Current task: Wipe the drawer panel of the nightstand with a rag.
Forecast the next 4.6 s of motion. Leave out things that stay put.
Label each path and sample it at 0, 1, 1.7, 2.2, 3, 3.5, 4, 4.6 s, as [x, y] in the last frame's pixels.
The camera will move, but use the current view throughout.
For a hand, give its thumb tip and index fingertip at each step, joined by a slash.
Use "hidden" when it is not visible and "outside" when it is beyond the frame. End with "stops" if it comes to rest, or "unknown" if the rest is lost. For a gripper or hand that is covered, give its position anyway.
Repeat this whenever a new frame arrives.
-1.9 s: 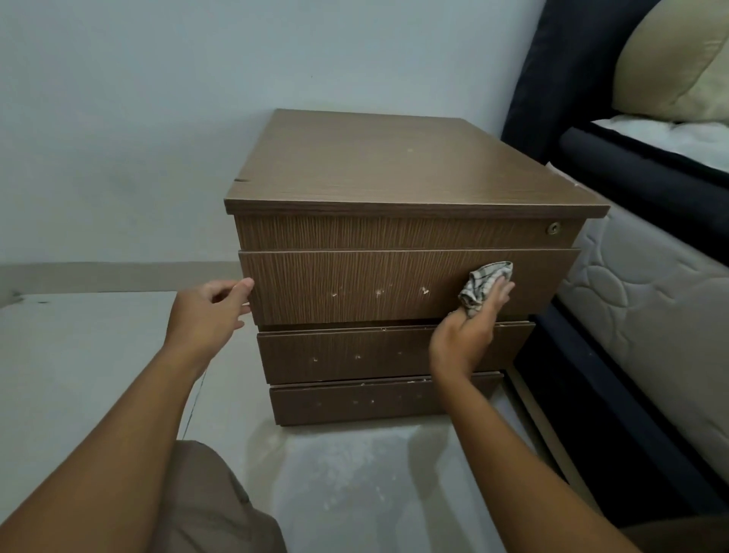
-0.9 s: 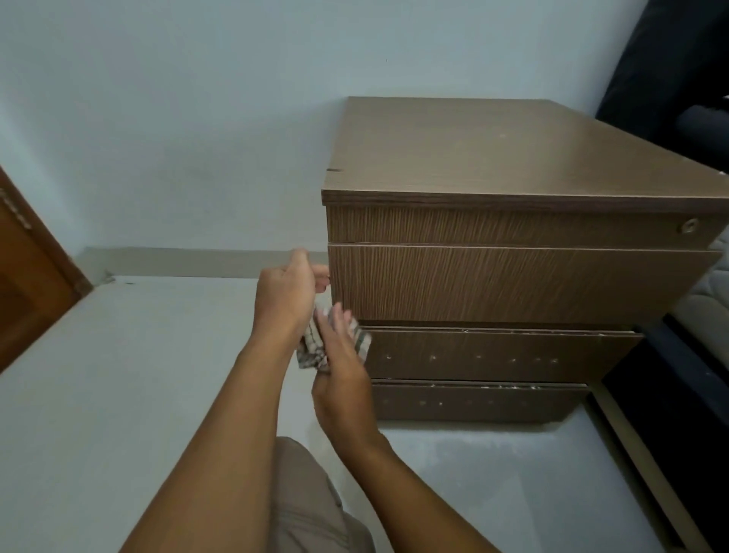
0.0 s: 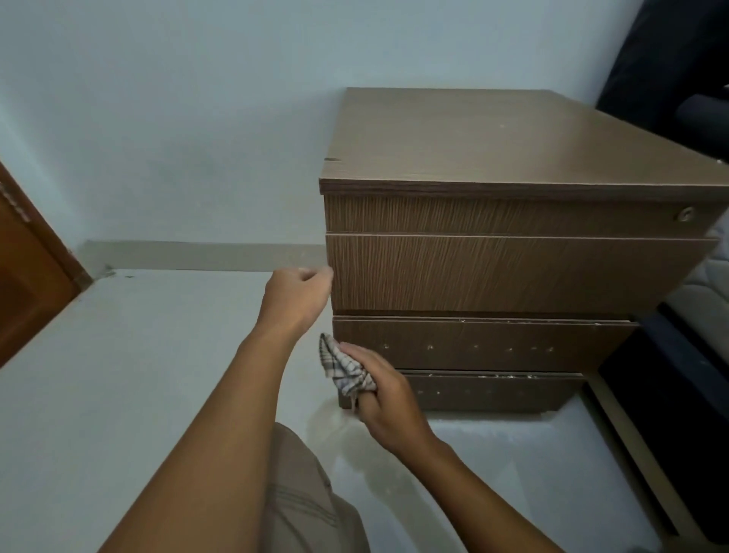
checkered rag: [343, 367] [622, 351] [624, 336] [527, 334] [367, 332] [363, 331] [320, 358] [468, 396]
left hand: [325, 267]/[334, 284] [345, 313]/[337, 323] [344, 317]/[337, 328] [341, 320]/[341, 329] [297, 344]/[336, 333] [298, 355]/[335, 342] [295, 352]/[321, 344] [333, 325]/[336, 334]
right hand: [366, 391]/[340, 345] [639, 382]/[641, 339] [646, 351]/[624, 319] [534, 345]/[519, 320] [360, 344]/[352, 316] [378, 351]/[362, 316] [342, 367]/[302, 340] [476, 384]/[480, 371]

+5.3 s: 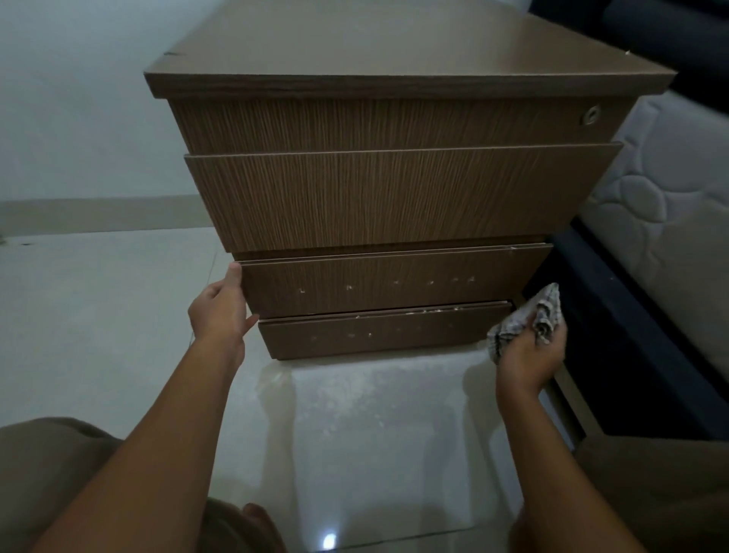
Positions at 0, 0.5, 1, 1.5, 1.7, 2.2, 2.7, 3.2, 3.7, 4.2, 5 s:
checkered rag: [529, 319] [520, 282] [452, 284] [360, 295] [313, 301] [234, 366] [286, 322] [301, 364] [467, 350] [500, 315] [499, 319]
left hand: [233, 262]/[239, 277] [236, 261]/[238, 273] [237, 260]/[241, 272] [238, 261]/[238, 273] [239, 260]/[241, 274] [237, 259]/[239, 278] [237, 261]/[243, 279] [230, 261]/[244, 282] [268, 322]/[272, 318] [268, 317]/[264, 324] [266, 330]/[260, 339]
right hand: [536, 324]/[552, 306] [514, 282]/[543, 276] [430, 295]/[466, 270] [345, 317]/[369, 278] [300, 322]/[319, 280] [251, 375]/[234, 327] [275, 321]/[301, 301] [307, 347]/[307, 340] [473, 349]/[472, 335] [501, 338]/[500, 302] [503, 339]/[490, 305]

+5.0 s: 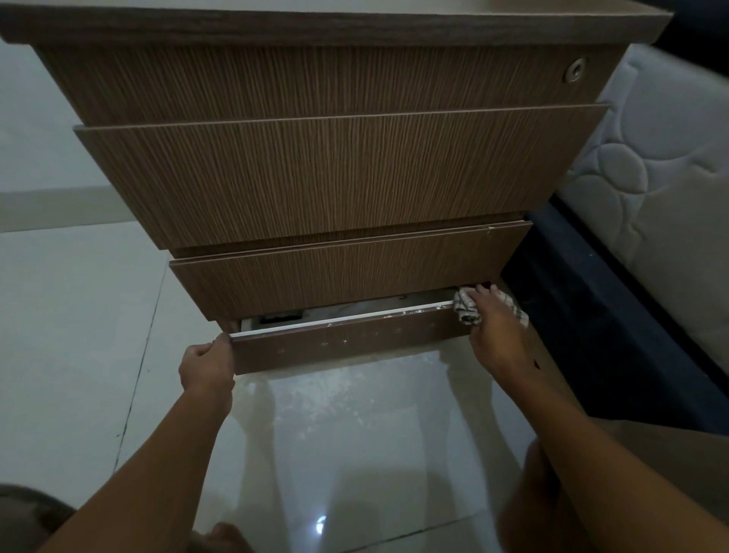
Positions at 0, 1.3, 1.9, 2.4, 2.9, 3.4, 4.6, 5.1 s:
checkered rag: [478, 304] [308, 332] [241, 370] [231, 345] [335, 386] [418, 373] [415, 320] [326, 342]
left hand: [224, 334]/[218, 345] [188, 345]/[226, 346] [169, 341]/[226, 349] [182, 359]/[220, 353] [220, 336]/[225, 346] [225, 328]/[229, 334] [219, 355]/[223, 334] [216, 355]/[222, 332]
right hand: [483, 326]/[468, 290] [297, 353]/[284, 315] [253, 387]/[233, 345] [232, 362]/[195, 332] [342, 388]/[324, 359] [428, 367]/[425, 353] [396, 339]/[430, 312] [313, 360]/[340, 329]

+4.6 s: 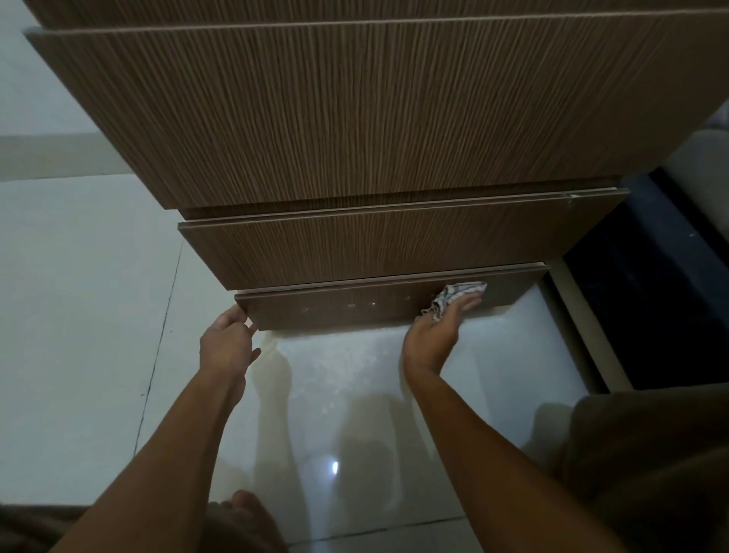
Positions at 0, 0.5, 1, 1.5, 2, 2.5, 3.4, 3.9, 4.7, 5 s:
checkered rag: [454, 299] [355, 317] [267, 335] [299, 370] [249, 350] [317, 363] [314, 324] [301, 257] outside outside
left hand: [239, 326]/[243, 302] [236, 325]/[242, 300] [222, 319]/[243, 301] [215, 319]/[242, 304] [204, 323]/[229, 300] [243, 309]/[242, 298] [263, 308]/[273, 319] [264, 238]/[280, 241] unknown
right hand: [431, 318]/[473, 291] [339, 335]/[369, 303] [259, 364]/[261, 326] [304, 359]/[296, 361] [247, 338]/[241, 335] [323, 358]/[319, 349] [323, 318]/[318, 310] [304, 220]/[292, 204] unknown

